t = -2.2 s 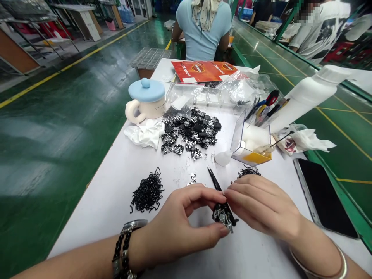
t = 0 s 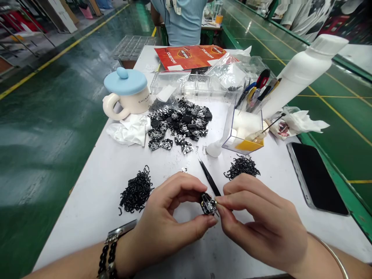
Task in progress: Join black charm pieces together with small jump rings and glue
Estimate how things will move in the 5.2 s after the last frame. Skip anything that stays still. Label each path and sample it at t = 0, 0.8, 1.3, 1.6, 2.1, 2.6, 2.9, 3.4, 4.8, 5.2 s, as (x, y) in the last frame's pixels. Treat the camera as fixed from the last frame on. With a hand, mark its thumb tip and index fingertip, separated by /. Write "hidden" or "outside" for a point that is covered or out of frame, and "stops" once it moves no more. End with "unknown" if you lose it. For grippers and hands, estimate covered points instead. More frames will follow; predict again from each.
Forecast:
black and silver charm piece: (209, 205) (210, 207) (211, 210) (212, 212) (216, 211) (215, 208) (215, 210) (216, 213) (211, 200) (211, 203)
left hand: (210, 221)/(208, 194) (208, 221)/(208, 196) (209, 221)/(211, 198) (211, 223)/(216, 199) (213, 222)/(221, 199) (214, 222)/(220, 198) (214, 221)/(219, 197) (214, 223)/(221, 201) (210, 213)/(217, 190) (213, 215)/(217, 192)
right hand: (225, 205)/(217, 206) (224, 207)/(220, 208) (224, 209)/(221, 213) (224, 211)/(223, 216) (227, 207)/(230, 218) (228, 204)/(231, 214) (229, 206)/(229, 215) (228, 208)/(229, 219) (222, 196)/(218, 201) (225, 199)/(220, 207)

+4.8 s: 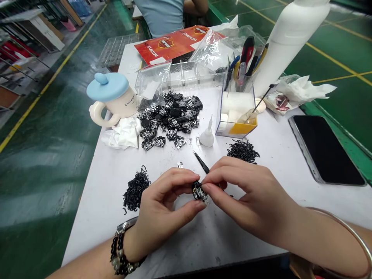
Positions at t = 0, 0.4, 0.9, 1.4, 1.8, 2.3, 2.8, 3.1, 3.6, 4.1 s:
left hand: (201, 204)/(203, 180) (203, 205)/(203, 182) (203, 206)/(203, 182) (203, 207)/(201, 181) (203, 213)/(200, 185) (203, 216)/(199, 187) (202, 212)/(197, 184) (201, 212)/(197, 183) (203, 216)/(198, 186) (204, 217)/(199, 187)
right hand: (211, 186)/(207, 191) (212, 188)/(210, 196) (213, 190)/(213, 199) (203, 193)/(207, 197) (203, 194)/(205, 194) (202, 204)/(205, 200) (197, 198)/(203, 197) (198, 191)/(200, 195) (202, 199)/(205, 201) (203, 198)/(204, 201)

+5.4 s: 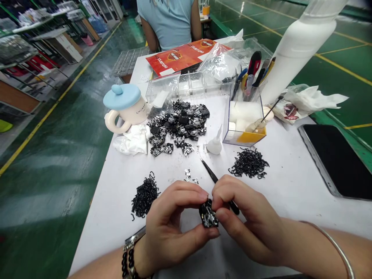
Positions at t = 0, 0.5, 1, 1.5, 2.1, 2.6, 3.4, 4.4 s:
black and silver charm piece: (209, 215) (205, 208) (207, 211) (209, 222) (209, 226) (209, 229) (210, 230) (209, 217)
left hand: (218, 234)/(211, 204) (214, 226)/(206, 196) (216, 229)/(209, 198) (220, 242)/(213, 207) (225, 250)/(212, 212) (221, 254)/(209, 219) (223, 249)/(211, 217) (212, 229)/(210, 204)
right hand: (218, 215)/(218, 218) (215, 211)/(212, 209) (215, 210)/(213, 213) (220, 227)/(220, 226) (218, 235)/(222, 232) (220, 238)/(222, 234) (219, 239)/(222, 234) (225, 217)/(218, 216)

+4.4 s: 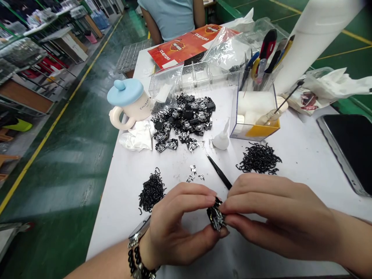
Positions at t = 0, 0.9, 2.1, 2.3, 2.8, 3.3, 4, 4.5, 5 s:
black and silver charm piece: (216, 216) (220, 216) (220, 216) (221, 217) (222, 220) (223, 222) (224, 219) stops
left hand: (219, 228)/(217, 203) (222, 229)/(221, 204) (225, 230)/(219, 204) (227, 233)/(220, 205) (227, 228)/(222, 207) (236, 231)/(224, 210) (230, 238)/(223, 203) (229, 238)/(222, 204) (229, 235)/(223, 203)
right hand: (233, 217)/(225, 216) (241, 223)/(230, 217) (246, 228)/(239, 231) (251, 236)/(237, 230) (252, 229)/(232, 223) (254, 228)/(236, 227) (241, 211)/(233, 219) (240, 214)/(232, 216) (238, 224)/(231, 217)

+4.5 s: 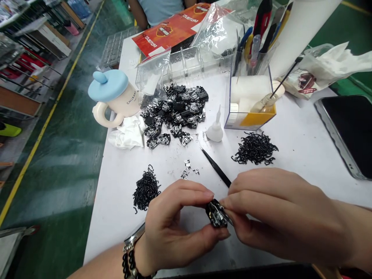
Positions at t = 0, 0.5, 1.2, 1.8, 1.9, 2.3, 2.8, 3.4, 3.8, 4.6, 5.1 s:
black and silver charm piece: (217, 214) (216, 213) (216, 213) (216, 216) (217, 219) (218, 223) (219, 224) (218, 224) (218, 223) (217, 218) (218, 220)
left hand: (223, 235)/(214, 201) (223, 231)/(215, 200) (223, 232)/(214, 200) (227, 239)/(216, 203) (228, 241)/(216, 206) (228, 241)/(219, 210) (224, 235)/(216, 211) (226, 235)/(216, 210) (225, 241)/(214, 209) (227, 239)/(216, 208) (228, 241)/(217, 211)
right hand: (234, 209)/(226, 211) (232, 220)/(224, 213) (232, 218)/(227, 217) (235, 224)/(227, 223) (239, 228)/(234, 231) (253, 237)/(235, 236) (250, 241)/(230, 235) (247, 270)/(243, 246) (238, 233)/(237, 233) (234, 217)/(220, 221) (239, 223)/(229, 228)

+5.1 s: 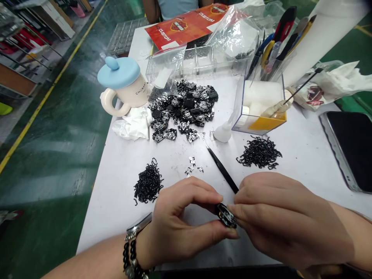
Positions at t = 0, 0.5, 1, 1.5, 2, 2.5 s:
black and silver charm piece: (226, 215) (227, 218) (229, 223) (229, 223) (228, 218) (227, 217)
left hand: (235, 236)/(227, 206) (236, 243)/(228, 206) (237, 247)/(231, 208) (239, 250)/(230, 209) (237, 243)/(227, 205) (236, 244)/(226, 206)
right hand: (247, 220)/(238, 223) (239, 214)/(235, 220) (236, 224)/(237, 221) (241, 227)/(237, 223) (232, 214)/(230, 215) (234, 217)/(234, 216)

